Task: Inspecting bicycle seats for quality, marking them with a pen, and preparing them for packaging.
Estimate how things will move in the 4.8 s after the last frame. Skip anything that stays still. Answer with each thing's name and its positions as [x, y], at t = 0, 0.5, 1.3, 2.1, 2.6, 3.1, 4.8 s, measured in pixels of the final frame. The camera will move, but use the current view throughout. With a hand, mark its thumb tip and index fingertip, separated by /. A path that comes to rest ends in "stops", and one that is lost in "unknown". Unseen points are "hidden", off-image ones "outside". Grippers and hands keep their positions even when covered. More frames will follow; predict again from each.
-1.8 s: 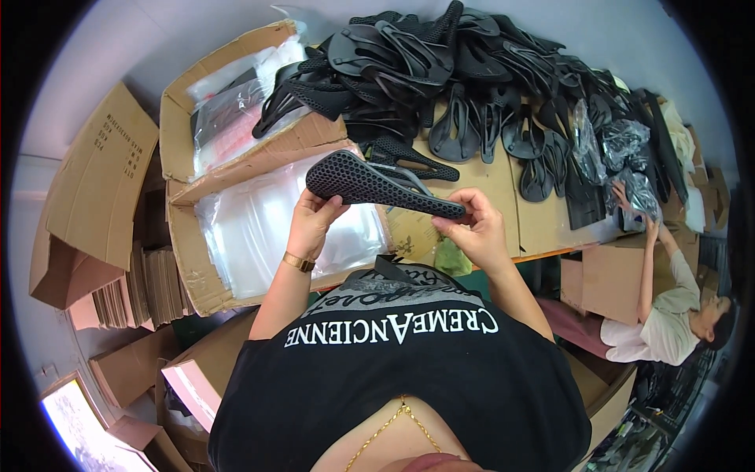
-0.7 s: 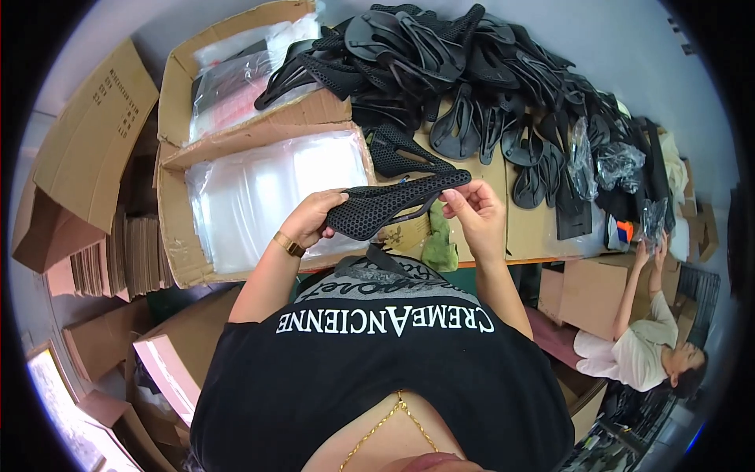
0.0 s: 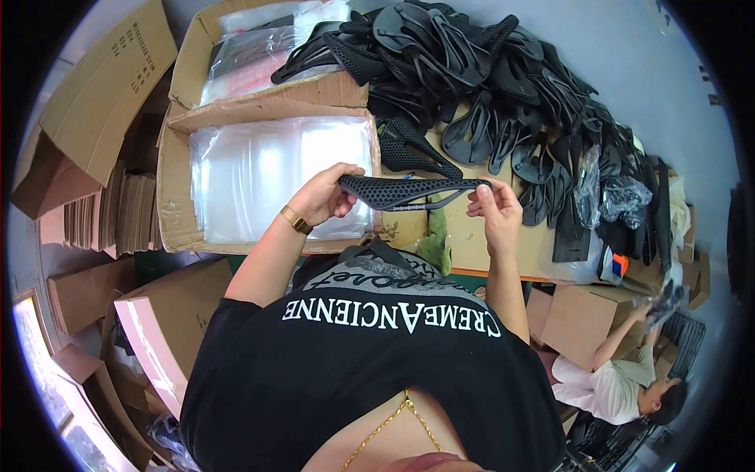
black honeycomb bicycle saddle: [407, 191] [412, 197] [416, 183] [448, 187] [437, 146] [380, 130] [494, 142]
clear plastic bag: hidden hidden hidden [289, 177] [286, 178] [280, 184] [500, 168]
left hand: [354, 165]/[365, 185] [355, 156]/[368, 198] [382, 173]/[392, 160] [341, 179]/[333, 178] [359, 178]/[351, 176] [332, 162]/[338, 160] [462, 229]/[463, 230]
right hand: [481, 187]/[478, 182] [486, 192]/[483, 197] [432, 234]/[442, 193] [442, 222]/[458, 191] [432, 205]/[439, 164] [393, 175]/[386, 157] [485, 195]/[490, 186]

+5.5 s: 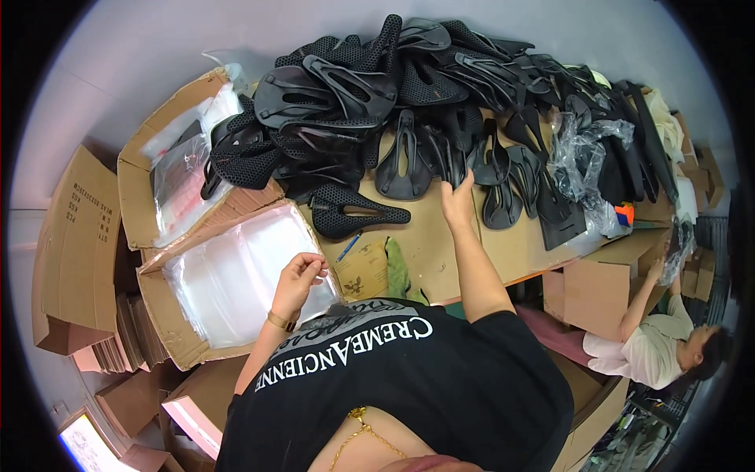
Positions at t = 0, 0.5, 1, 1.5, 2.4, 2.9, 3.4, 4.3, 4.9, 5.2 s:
black honeycomb bicycle saddle: [446, 153] [369, 247] [375, 275] [349, 259] [365, 251] [328, 267] [280, 290] [291, 277] [304, 270] [305, 272]
blue pen: [349, 247] [349, 247] [349, 247] [349, 247] [349, 247] [355, 240] [360, 233] [362, 228] [335, 240] [338, 243]
left hand: [317, 263]/[322, 261] [332, 249]/[329, 217] [336, 299]/[340, 264] [313, 249]/[326, 231] [303, 252]/[307, 253] [307, 252]/[300, 239] [283, 276]/[260, 243] [307, 280]/[287, 234] [316, 283]/[298, 236] [317, 284]/[299, 238]
right hand: [441, 184]/[471, 170] [411, 277]/[378, 273] [379, 293]/[381, 265] [376, 272]/[349, 284] [390, 268]/[350, 276] [357, 280]/[335, 295] [343, 249]/[346, 243] [353, 245]/[357, 243] [305, 253]/[308, 250] [307, 255]/[309, 252]

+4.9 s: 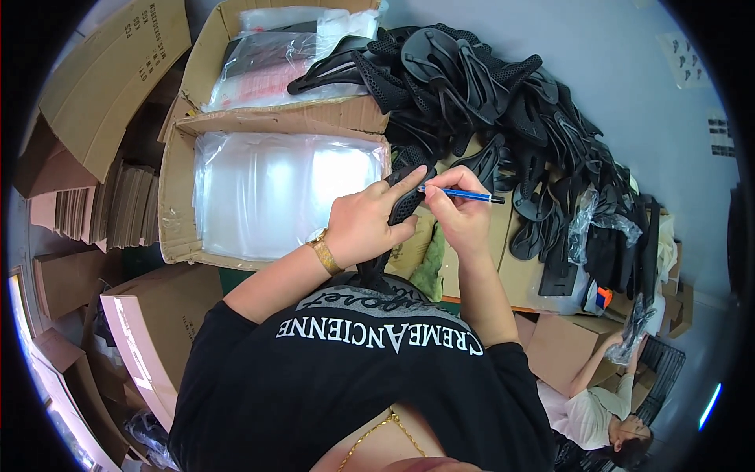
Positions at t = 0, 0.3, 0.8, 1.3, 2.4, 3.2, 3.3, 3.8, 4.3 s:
black honeycomb bicycle saddle: [401, 206] [400, 209] [401, 211] [366, 202] [389, 182] [387, 191] [387, 191] [416, 188] [437, 216]
blue pen: [462, 194] [463, 197] [468, 200] [425, 219] [407, 216] stops
left hand: [412, 223]/[422, 172] [412, 225]/[422, 174] [411, 226]/[422, 176] [359, 165]/[378, 166] [351, 171]/[387, 170] [362, 164]/[396, 184] [365, 163]/[392, 180] [390, 176]/[391, 162] [347, 210]/[335, 202]
right hand: [427, 190]/[432, 189] [429, 193]/[433, 191] [431, 195]/[435, 191] [409, 227]/[415, 228] [386, 212]/[373, 221] [371, 227]/[363, 226] [376, 227]/[367, 228] [402, 240]/[414, 221] [423, 253]/[437, 237]

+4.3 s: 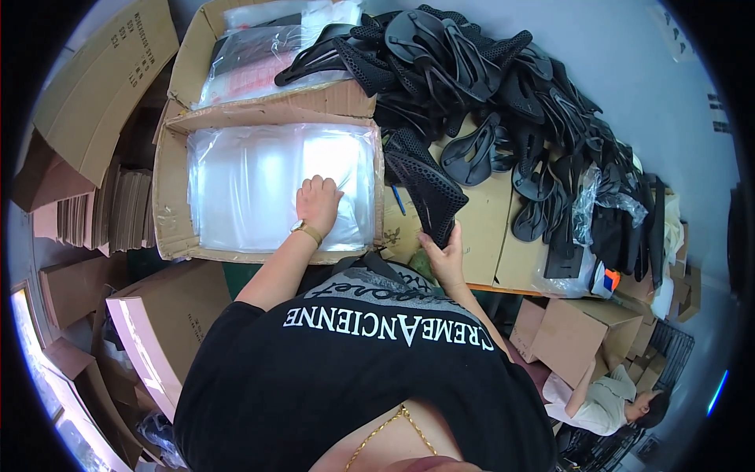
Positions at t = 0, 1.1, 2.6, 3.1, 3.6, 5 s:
black honeycomb bicycle saddle: [433, 198] [432, 194] [345, 223] [322, 174] [409, 150] [596, 219]
black honeycomb bicycle saddle: [554, 217] [554, 217] [554, 217] [554, 217] [554, 217] [548, 233]
clear plastic bag: [283, 189] [286, 187] [326, 173] [365, 176] [408, 159] [596, 219]
left hand: [342, 198]/[330, 190] [327, 193]/[321, 196] [284, 147]/[293, 159] [409, 262]/[411, 268] [405, 183]/[403, 150] [361, 216]/[370, 196]
right hand: [420, 237]/[434, 220] [430, 225]/[456, 204] [401, 250]/[383, 225] [368, 192]/[399, 146] [412, 186]/[418, 178] [523, 212]/[548, 215]

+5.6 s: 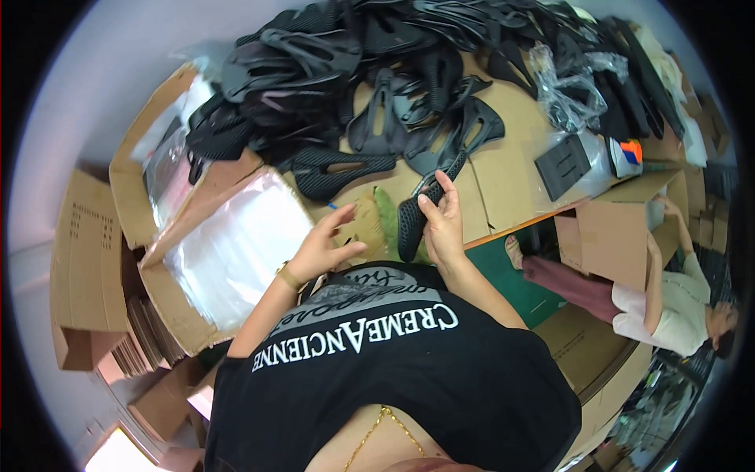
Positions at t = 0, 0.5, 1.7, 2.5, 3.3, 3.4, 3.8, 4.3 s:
black honeycomb bicycle saddle: [427, 203] [316, 196] [318, 217] [303, 217] [321, 194] [324, 193] [330, 167] [327, 184]
left hand: [363, 249]/[353, 208] [296, 244]/[289, 220] [291, 252]/[276, 205] [281, 216]/[292, 197] [302, 235]/[289, 235] [301, 241]/[289, 240] [303, 229]/[289, 237] [265, 217]/[276, 224]
right hand: [419, 198]/[435, 172] [374, 202]/[367, 175] [343, 260]/[343, 221] [335, 223]/[317, 248] [342, 202]/[321, 220] [346, 200]/[325, 219] [353, 212]/[366, 177] [358, 217]/[363, 175]

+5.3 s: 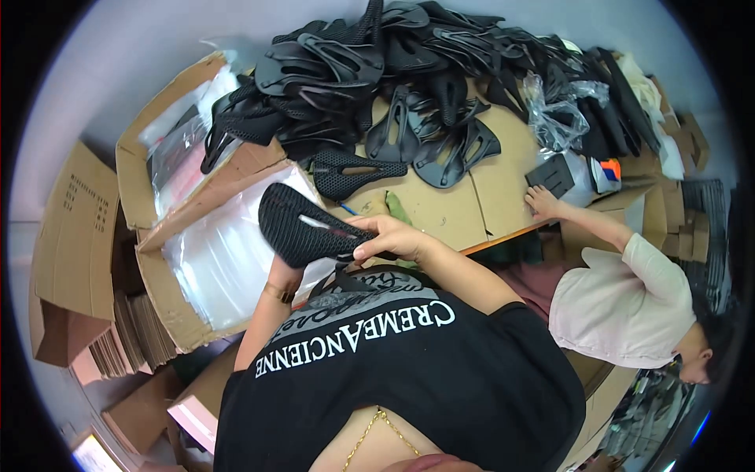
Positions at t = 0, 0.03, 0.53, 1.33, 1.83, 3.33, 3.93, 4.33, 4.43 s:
black honeycomb bicycle saddle: [309, 229] [316, 217] [341, 236] [353, 167] [533, 114] stops
black honeycomb bicycle saddle: [472, 147] [472, 147] [472, 147] [472, 147] [472, 147] [358, 202] [350, 194] [367, 188] [369, 189]
clear plastic bag: [277, 218] [286, 214] [316, 198] [378, 165] [533, 114] stops
left hand: [308, 238]/[320, 226] [300, 231]/[312, 222] [291, 161]/[311, 172] [427, 238]/[423, 235] [381, 229]/[387, 225] [322, 216]/[319, 182] [308, 207]/[298, 177] [337, 206]/[329, 177] [340, 208]/[333, 178]
right hand: [359, 253]/[337, 235] [364, 246]/[344, 228] [398, 261]/[372, 236] [379, 200]/[389, 182] [514, 127]/[508, 124] [398, 228]/[370, 214] [376, 225]/[366, 204] [362, 249]/[367, 211] [365, 248]/[369, 211]

